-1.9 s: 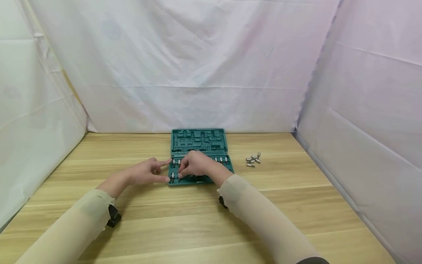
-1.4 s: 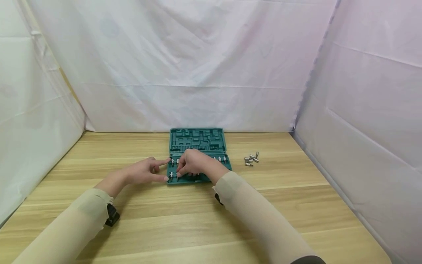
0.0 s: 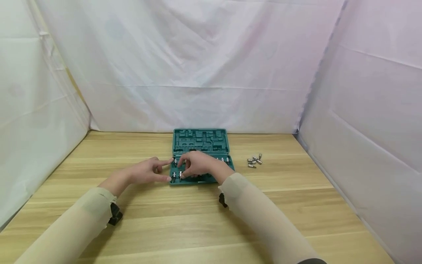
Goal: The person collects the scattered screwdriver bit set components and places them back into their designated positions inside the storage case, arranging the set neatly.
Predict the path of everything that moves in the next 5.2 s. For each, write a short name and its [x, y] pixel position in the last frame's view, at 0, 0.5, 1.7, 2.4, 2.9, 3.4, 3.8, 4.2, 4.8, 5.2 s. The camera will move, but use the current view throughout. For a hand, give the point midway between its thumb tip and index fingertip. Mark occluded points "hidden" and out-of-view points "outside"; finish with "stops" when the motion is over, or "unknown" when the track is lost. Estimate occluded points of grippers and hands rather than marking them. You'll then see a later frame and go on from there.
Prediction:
right hand: [179, 174] [178, 174] [177, 172] [176, 172] [176, 172] [185, 172] [203, 165] [237, 152] [261, 153] [262, 156]

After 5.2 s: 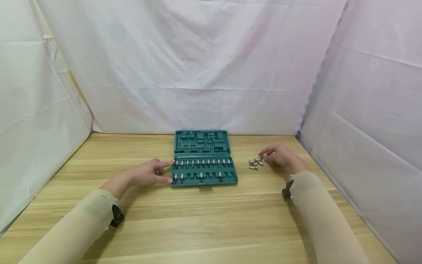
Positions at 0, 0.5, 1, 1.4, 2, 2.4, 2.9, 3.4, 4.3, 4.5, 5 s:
silver screwdriver bit socket: [262, 158] [263, 158] [263, 150] [253, 148] [229, 149] [213, 155] [199, 158] [191, 164] [189, 176] stops
right hand: [263, 158] [266, 159] [265, 152] [254, 146] [228, 148] [212, 156] [199, 159] [190, 166] [187, 178] stops

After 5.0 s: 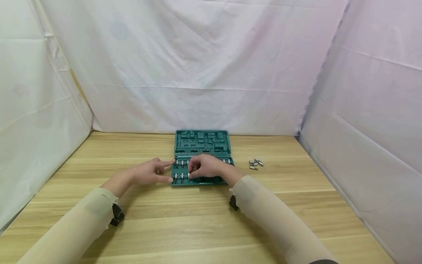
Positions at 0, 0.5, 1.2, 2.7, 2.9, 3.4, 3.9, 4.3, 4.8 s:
right hand: [189, 176] [188, 175] [187, 175] [239, 158] [250, 158] [266, 163] [264, 165] [266, 166] [269, 167]

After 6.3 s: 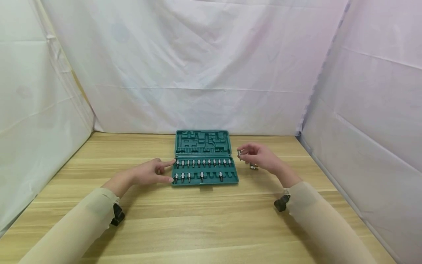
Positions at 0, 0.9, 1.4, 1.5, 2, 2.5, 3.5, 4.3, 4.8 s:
silver screwdriver bit socket: [239, 155] [209, 163] [198, 169] [197, 171] [195, 175] stops
right hand: [240, 154] [208, 164] [197, 171] [196, 172] [195, 175] [195, 176] [190, 173] stops

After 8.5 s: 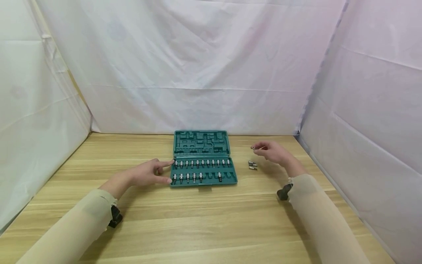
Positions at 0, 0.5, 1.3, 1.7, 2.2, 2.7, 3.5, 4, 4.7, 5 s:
silver screwdriver bit socket: [253, 147] [243, 149] [228, 154] [219, 161] [211, 168] [207, 175] stops
right hand: [254, 150] [244, 149] [228, 154] [219, 162] [211, 169] [207, 176] [207, 176] [203, 174] stops

